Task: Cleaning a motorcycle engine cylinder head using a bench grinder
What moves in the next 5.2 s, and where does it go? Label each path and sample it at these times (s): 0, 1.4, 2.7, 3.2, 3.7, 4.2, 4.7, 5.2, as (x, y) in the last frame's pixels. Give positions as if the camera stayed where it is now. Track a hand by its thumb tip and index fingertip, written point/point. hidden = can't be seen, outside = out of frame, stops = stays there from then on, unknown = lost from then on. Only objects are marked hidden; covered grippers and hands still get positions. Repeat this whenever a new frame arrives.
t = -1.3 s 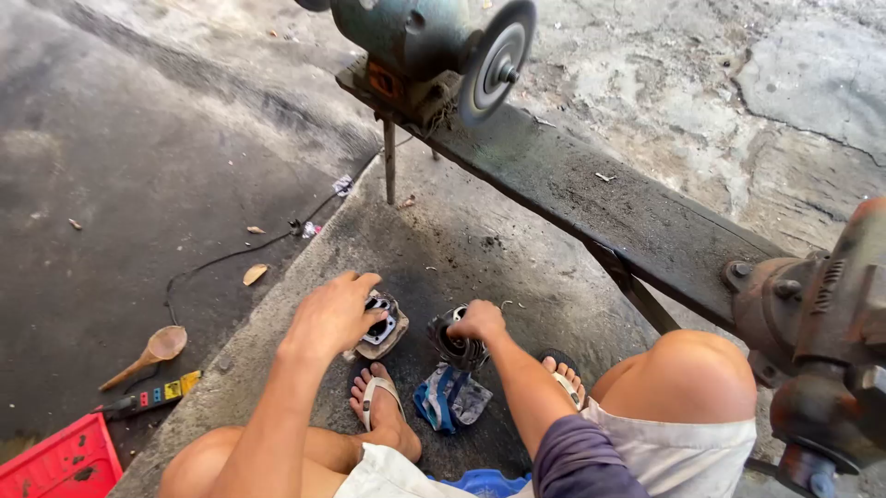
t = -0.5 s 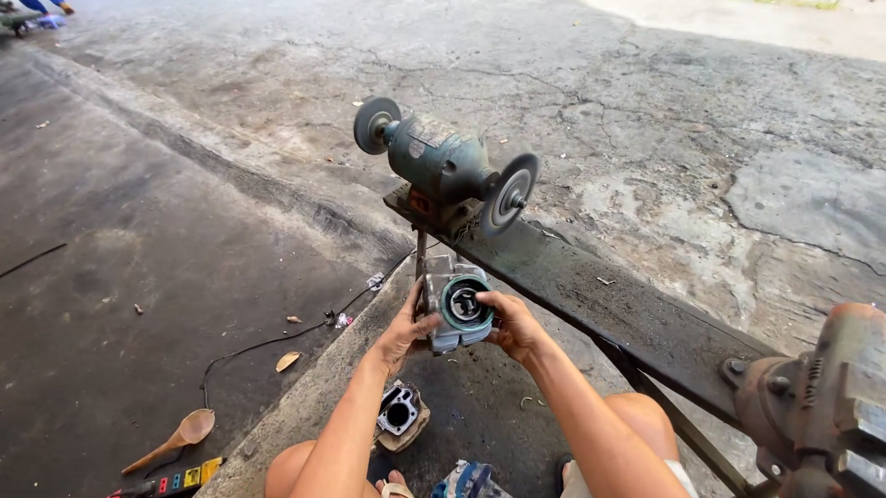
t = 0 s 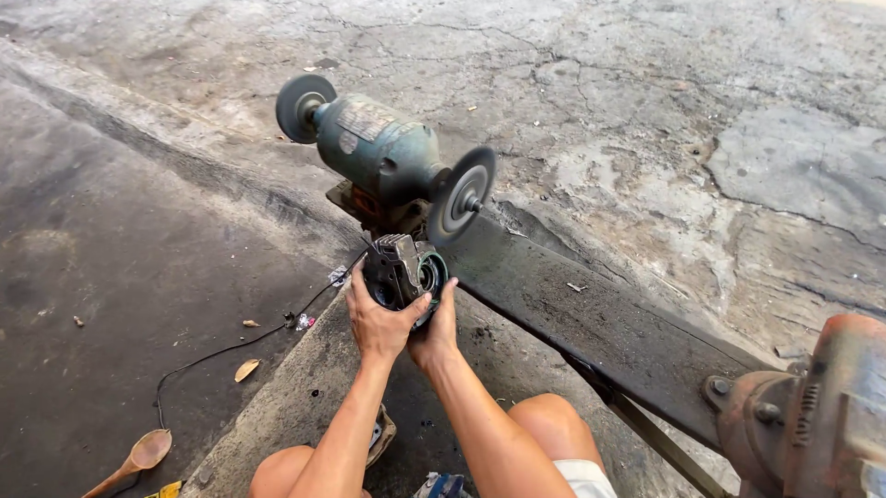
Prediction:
finned metal motorcycle cylinder head: (403, 274) (413, 260) (416, 259) (410, 259) (408, 262) (400, 261) (353, 264) (588, 151)
left hand: (432, 298)/(364, 261) (436, 279)/(381, 241) (439, 278)/(383, 246) (438, 277)/(381, 247) (437, 288)/(372, 253) (435, 287)/(363, 251) (357, 271)/(316, 260) (590, 187)/(553, 140)
right hand: (458, 269)/(413, 273) (456, 260)/(429, 279) (462, 264)/(434, 276) (458, 261)/(432, 273) (455, 263)/(428, 276) (450, 248)/(415, 261) (426, 272)/(406, 274) (623, 247)/(599, 247)

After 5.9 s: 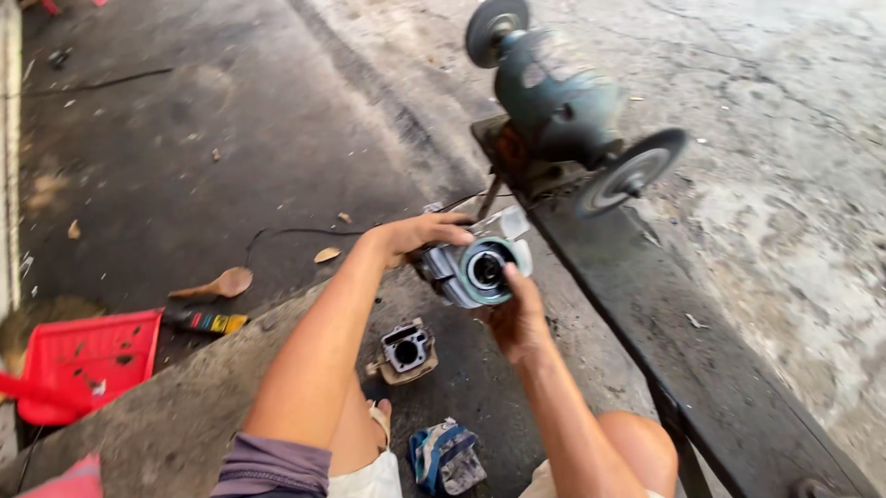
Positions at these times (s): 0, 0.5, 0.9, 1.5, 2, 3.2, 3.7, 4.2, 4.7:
finned metal motorcycle cylinder head: (475, 266) (428, 259) (449, 244) (460, 240) (465, 238) (453, 241) (458, 247) stops
left hand: (464, 239)/(477, 224) (446, 296)/(400, 225) (468, 272)/(425, 212) (470, 271)/(438, 212) (467, 274)/(446, 212) (465, 271)/(428, 208) (470, 274)/(435, 220) (473, 265)/(441, 213) (478, 268)/(448, 217)
right hand: (512, 264)/(492, 265) (452, 253)/(433, 268) (478, 237)/(453, 252) (480, 234)/(480, 252) (481, 229)/(498, 258) (479, 237)/(460, 253) (496, 243)/(461, 251) (499, 242)/(468, 239) (497, 250)/(470, 247)

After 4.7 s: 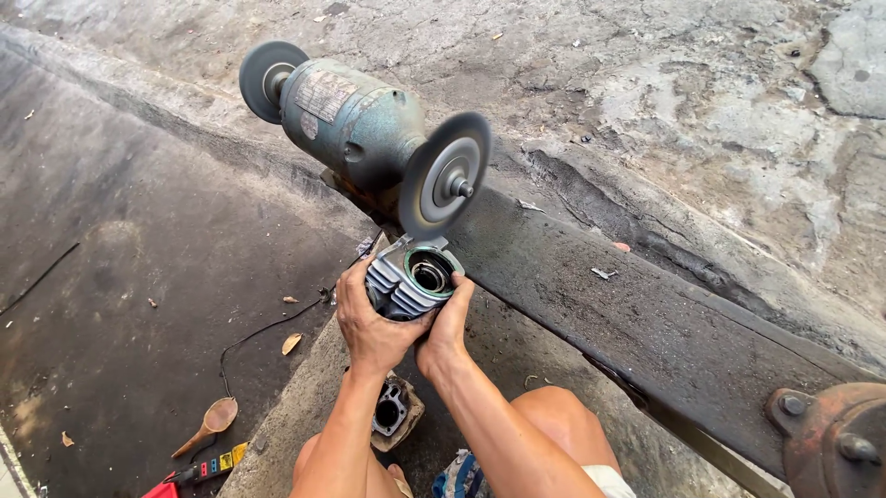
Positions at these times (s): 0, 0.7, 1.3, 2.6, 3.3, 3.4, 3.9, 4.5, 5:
finned metal motorcycle cylinder head: (414, 281) (409, 275) (401, 273) (377, 309) (372, 314) (371, 315) (410, 281) (428, 261) (414, 273)
left hand: (436, 304)/(376, 260) (433, 302)/(371, 257) (425, 297)/(362, 255) (397, 333)/(353, 302) (392, 343)/(331, 297) (395, 353)/(328, 295) (442, 302)/(369, 265) (456, 278)/(389, 244) (443, 294)/(377, 254)
right hand: (457, 271)/(431, 271) (446, 262)/(429, 273) (444, 254)/(416, 257) (419, 296)/(411, 289) (427, 279)/(424, 274) (424, 264)/(438, 248) (459, 244)/(428, 258) (474, 231)/(453, 252) (461, 251)/(448, 254)

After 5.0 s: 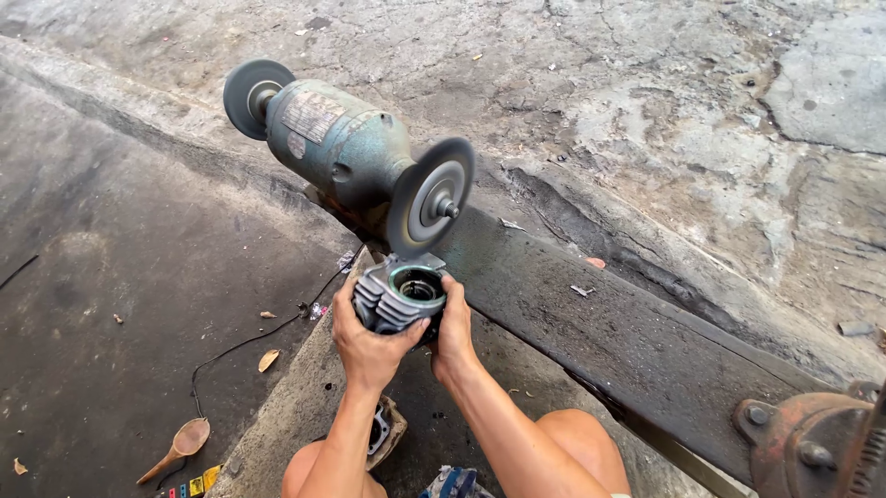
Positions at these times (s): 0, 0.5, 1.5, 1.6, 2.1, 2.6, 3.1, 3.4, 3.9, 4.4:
finned metal motorcycle cylinder head: (401, 296) (402, 293) (396, 314) (395, 312) (408, 302) (403, 295) (402, 298) (411, 283) (405, 297) (417, 293)
left hand: (431, 318)/(365, 278) (429, 320)/(365, 280) (365, 338)/(367, 271) (364, 331)/(373, 270) (379, 310)/(387, 282) (386, 300)/(374, 274) (396, 315)/(388, 272) (408, 290)/(394, 266) (399, 324)/(372, 243) (419, 322)/(378, 241)
right hand: (448, 274)/(435, 276) (441, 271)/(445, 269) (424, 303)/(436, 287) (403, 320)/(449, 288) (397, 327)/(453, 282) (391, 322)/(444, 276) (388, 333)/(445, 286) (398, 306)/(454, 264) (402, 326)/(435, 289) (404, 312)/(446, 285)

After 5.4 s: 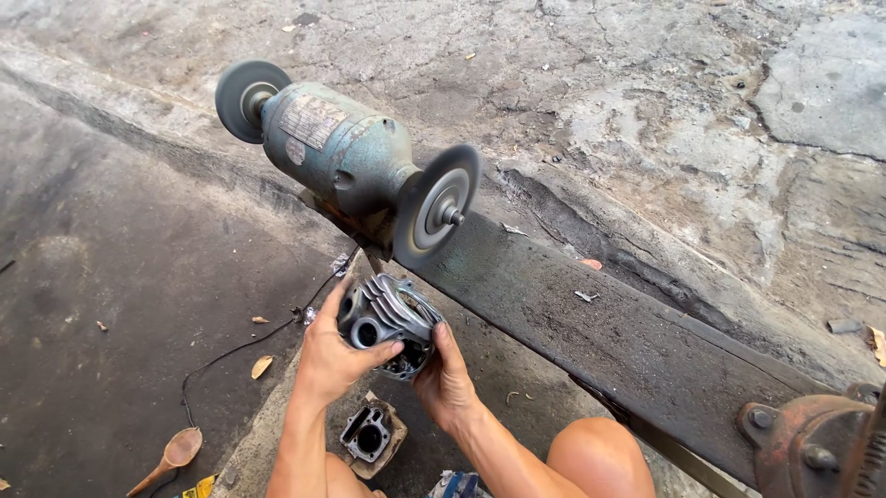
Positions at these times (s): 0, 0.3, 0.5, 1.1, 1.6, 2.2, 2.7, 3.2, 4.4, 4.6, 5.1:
finned metal motorcycle cylinder head: (392, 324) (409, 322) (412, 313) (412, 314) (397, 328) (410, 310) (410, 315) (407, 308) (396, 308) (394, 308) (399, 292)
left hand: (399, 352)/(351, 278) (427, 347)/(371, 291) (435, 342)/(376, 286) (433, 335)/(378, 282) (409, 363)/(354, 300) (430, 327)/(372, 276) (420, 345)/(369, 283) (427, 325)/(368, 274) (355, 302)/(384, 298) (353, 296)/(382, 292) (363, 266)/(383, 268)
right hand: (439, 326)/(415, 315) (470, 320)/(420, 305) (474, 314)/(420, 304) (473, 308)/(423, 301) (449, 324)/(422, 308) (468, 301)/(427, 296) (459, 308)/(437, 288) (463, 291)/(432, 296) (386, 347)/(429, 296) (386, 349)/(426, 293) (392, 322)/(433, 280)

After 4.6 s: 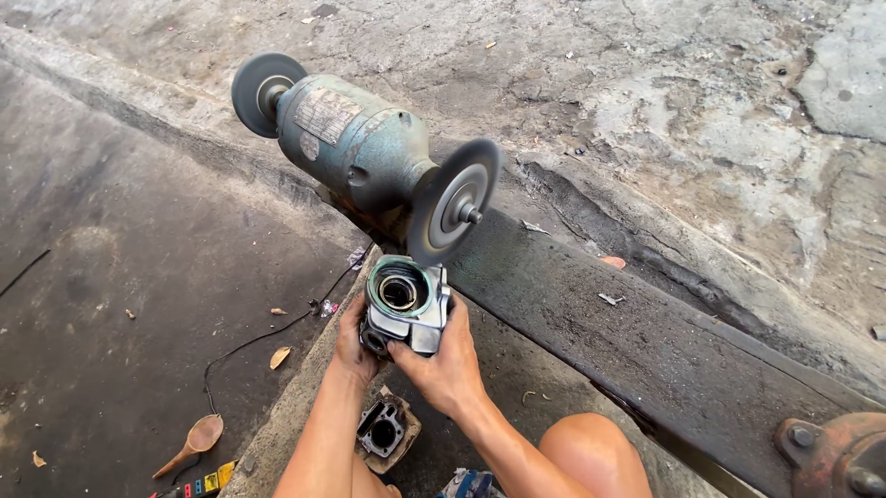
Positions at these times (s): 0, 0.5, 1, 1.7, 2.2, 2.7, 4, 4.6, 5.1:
finned metal motorcycle cylinder head: (406, 306) (411, 290) (404, 297) (397, 310) (406, 307) (404, 302) (400, 292) (389, 289) (374, 323)
left hand: (365, 294)/(394, 289) (374, 263)/(394, 265) (371, 286)/(393, 286) (361, 278)/(379, 265) (393, 302)/(382, 268) (389, 291)/(373, 260) (383, 279)/(380, 253) (372, 287)/(366, 248) (358, 332)/(339, 271)
right hand: (397, 349)/(438, 291) (403, 321)/(446, 277) (382, 333)/(436, 283) (389, 362)/(430, 297) (385, 348)/(430, 306) (389, 337)/(425, 300) (391, 295)/(410, 296) (344, 340)/(410, 275) (364, 400)/(406, 305)

